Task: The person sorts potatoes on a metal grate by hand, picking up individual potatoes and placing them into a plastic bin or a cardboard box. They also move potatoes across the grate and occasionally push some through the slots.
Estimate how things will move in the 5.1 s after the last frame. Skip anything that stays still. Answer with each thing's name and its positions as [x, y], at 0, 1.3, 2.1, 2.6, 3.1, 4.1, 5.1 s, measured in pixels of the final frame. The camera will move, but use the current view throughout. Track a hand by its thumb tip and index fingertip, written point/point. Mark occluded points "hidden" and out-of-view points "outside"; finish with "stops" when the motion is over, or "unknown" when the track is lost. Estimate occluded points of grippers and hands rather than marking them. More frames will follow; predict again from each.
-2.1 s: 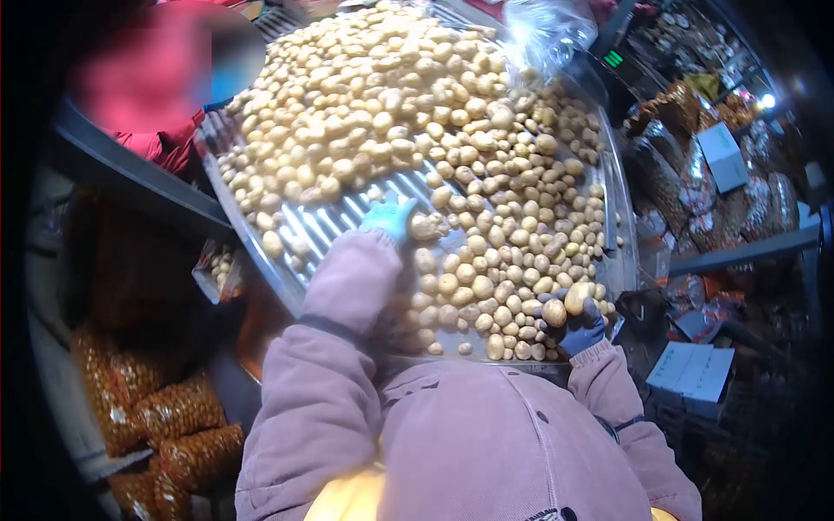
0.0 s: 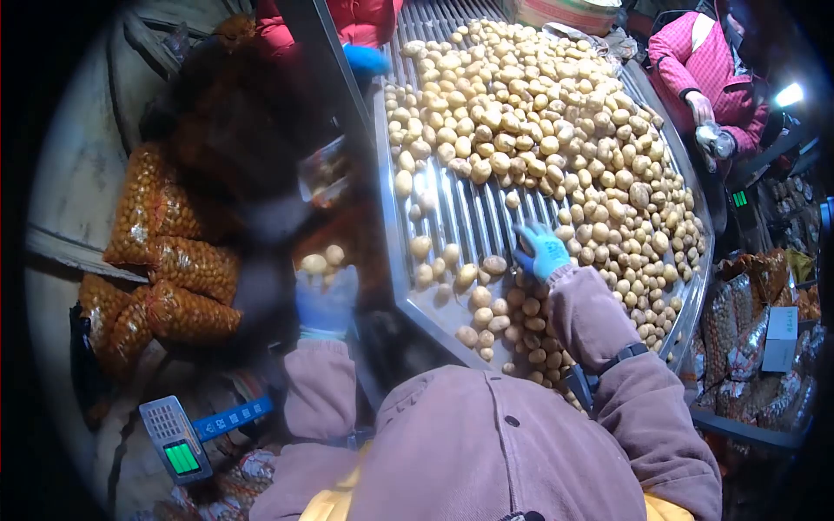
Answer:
left hand: [350, 278]/[350, 265] [492, 203]/[494, 184] [396, 204]/[432, 210] [340, 190]/[347, 190] [521, 166]/[523, 148] [533, 207]/[547, 191] [303, 228]/[316, 224]
right hand: [521, 256]/[518, 230] [538, 293]/[535, 272] [552, 250]/[559, 225] [603, 283]/[614, 265] stops

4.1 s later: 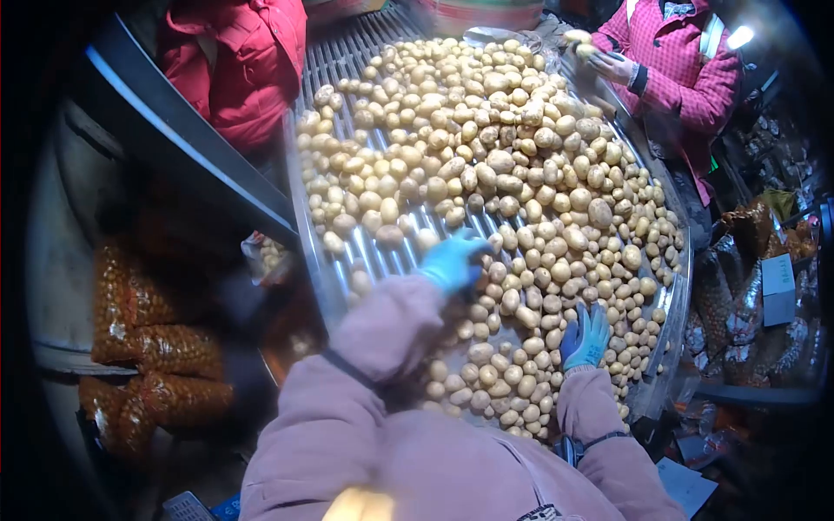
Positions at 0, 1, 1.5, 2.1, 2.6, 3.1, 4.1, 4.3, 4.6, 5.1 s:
pair of small potatoes: hidden [274, 341] [260, 412] hidden hidden hidden hidden hidden hidden hidden
left hand: [474, 270]/[487, 248] [251, 331]/[263, 323] [244, 403]/[252, 396] [278, 342]/[286, 328] [368, 223]/[369, 210] [408, 273]/[410, 269] [405, 315]/[382, 287] [445, 330]/[442, 294] [399, 370]/[401, 345] [395, 356]/[393, 345]
right hand: [573, 321]/[580, 304] [573, 318]/[580, 302] [573, 318]/[579, 302] [574, 320]/[580, 303] [575, 321]/[582, 304] [575, 321]/[581, 305] [574, 320]/[580, 307] [573, 320]/[580, 306] [573, 311]/[581, 296] [487, 194]/[489, 181]

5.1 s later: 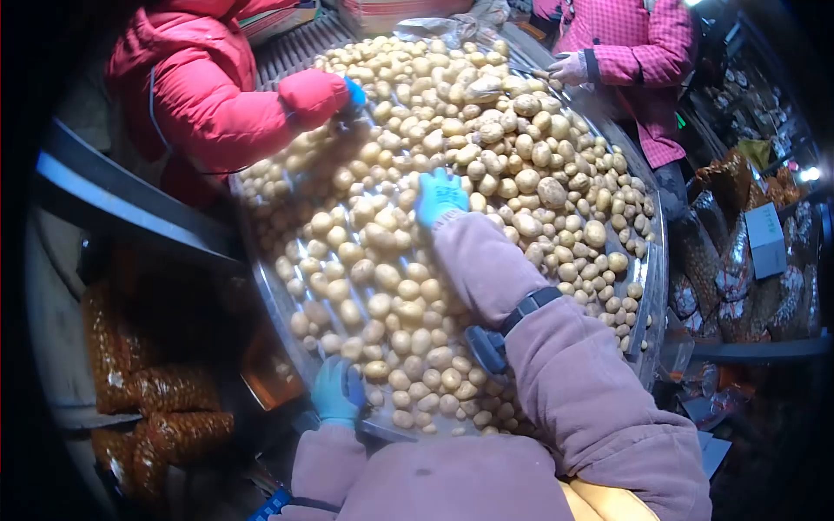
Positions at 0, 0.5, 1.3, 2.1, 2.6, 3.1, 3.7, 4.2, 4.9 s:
round brownish potato: hidden [552, 191] [551, 289] [410, 402] [431, 387] [402, 393] [325, 449] [264, 437] hidden
small golden potato: hidden hidden hidden [399, 430] [417, 417] [415, 421] [348, 472] [293, 455] [373, 439]
large pale potato: [594, 233] [594, 233] [594, 233] [597, 263] [598, 288] [435, 398] [356, 444] [281, 425] hidden
oval tan potato: hidden hidden hidden hidden [607, 326] [479, 416] [423, 420] [278, 405] hidden
left hand: [353, 372]/[349, 361] [356, 371]/[352, 364] [351, 367]/[349, 357] [384, 393]/[418, 390] [406, 370]/[452, 370] [373, 376]/[417, 368] [297, 435]/[338, 426] [249, 441]/[266, 422] [344, 406]/[368, 397]
right hand: [421, 194]/[423, 180] [544, 186]/[549, 174] [532, 302]/[552, 272] [581, 241]/[591, 211] [623, 275]/[593, 259] [451, 390]/[433, 382] [425, 385]/[399, 390] [299, 394]/[290, 372] [516, 244]/[526, 223]

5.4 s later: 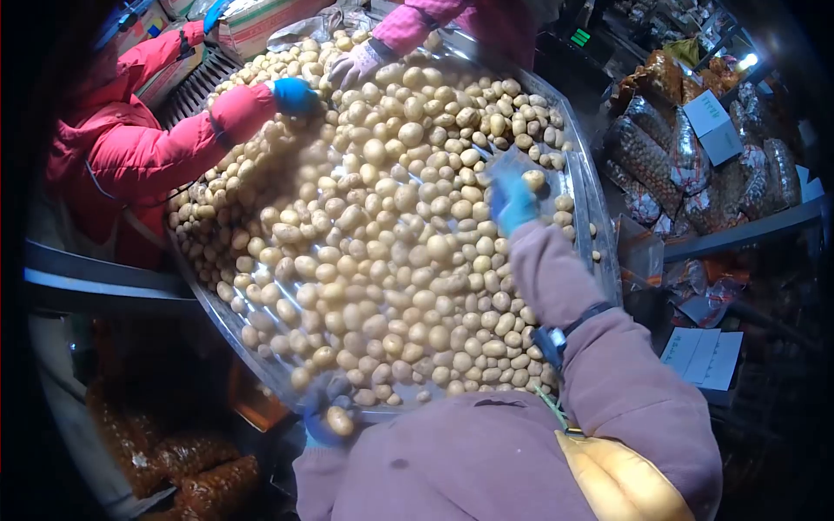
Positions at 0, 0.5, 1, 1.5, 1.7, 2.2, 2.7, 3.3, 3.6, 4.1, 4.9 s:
small golden potato: [339, 419] [337, 420] [373, 387] [254, 419] [253, 416] [381, 390] [379, 377] [357, 386] [332, 390] [313, 423] [318, 433]
round pale potato: hidden hidden hidden hidden hidden hidden [376, 336] [345, 361] [315, 369] [297, 408] [299, 416]
oval beige potato: hidden hidden hidden hidden hidden hidden [397, 347] [367, 363] [337, 366] [317, 406] [317, 413]
left hand: [309, 387]/[329, 374] [315, 384]/[330, 375] [332, 347]/[363, 327] [223, 410]/[234, 390] [220, 403]/[236, 382] [357, 343]/[388, 332] [350, 336]/[383, 322] [330, 337]/[358, 319] [296, 347]/[327, 322] [281, 376]/[307, 365] [275, 400]/[292, 381]
right hand: [486, 181]/[484, 173] [529, 187]/[520, 170] [370, 351]/[345, 333] [393, 205]/[382, 178] [396, 205]/[384, 172] [434, 248]/[430, 227] [394, 298]/[392, 279] [356, 308]/[351, 287] [345, 237]/[332, 222] [318, 222]/[321, 201] [326, 316]/[320, 331]

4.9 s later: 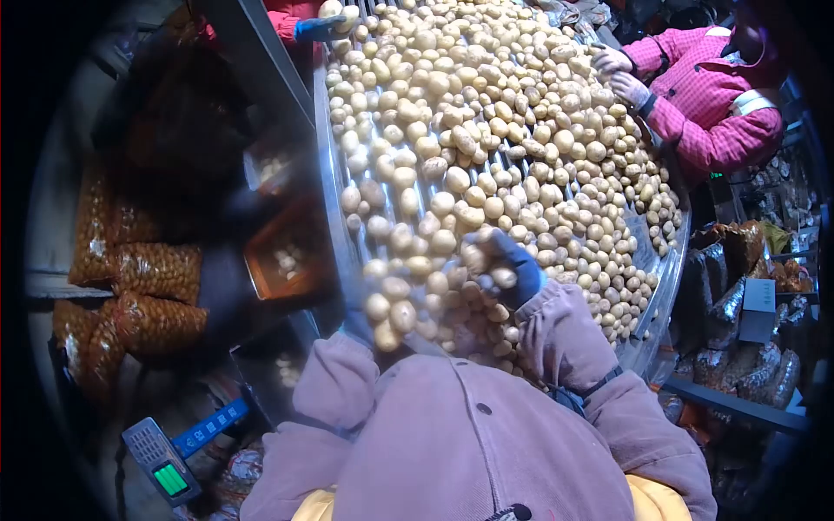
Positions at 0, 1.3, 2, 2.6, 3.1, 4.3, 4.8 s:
left hand: [365, 276]/[397, 270] [377, 245]/[377, 220] [407, 235]/[397, 214] [423, 203]/[415, 183] [418, 197]/[415, 189] [251, 285]/[270, 274] [374, 203]/[369, 186]
right hand: [495, 233]/[464, 243] [496, 302]/[479, 275] [440, 251]/[425, 228] [459, 186]/[461, 179] [441, 204]/[447, 187] [368, 285]/[356, 264] [530, 333]/[525, 327]

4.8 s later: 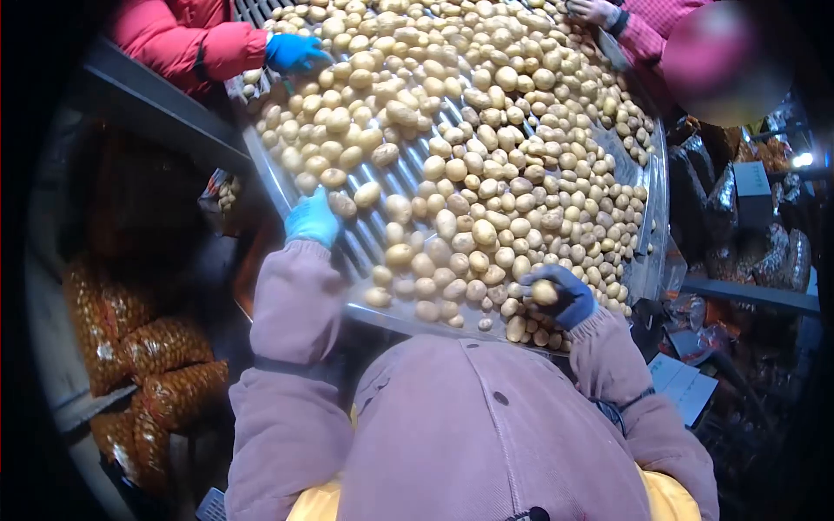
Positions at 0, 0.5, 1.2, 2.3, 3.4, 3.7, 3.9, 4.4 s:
smooth yellow potato: [543, 292] [477, 230] hidden hidden hidden hidden hidden hidden
left hand: [332, 209]/[323, 194] [357, 222]/[357, 217] [404, 220]/[398, 197] [413, 212]/[390, 197] [401, 200]/[371, 192] [403, 198]/[382, 188] stops
right hand: [530, 289]/[523, 283] [474, 247]/[477, 214] [445, 176]/[439, 163] [492, 138]/[489, 110] [478, 94]/[492, 81] [466, 97]/[476, 82] [464, 94]/[473, 79] [589, 149]/[566, 145]

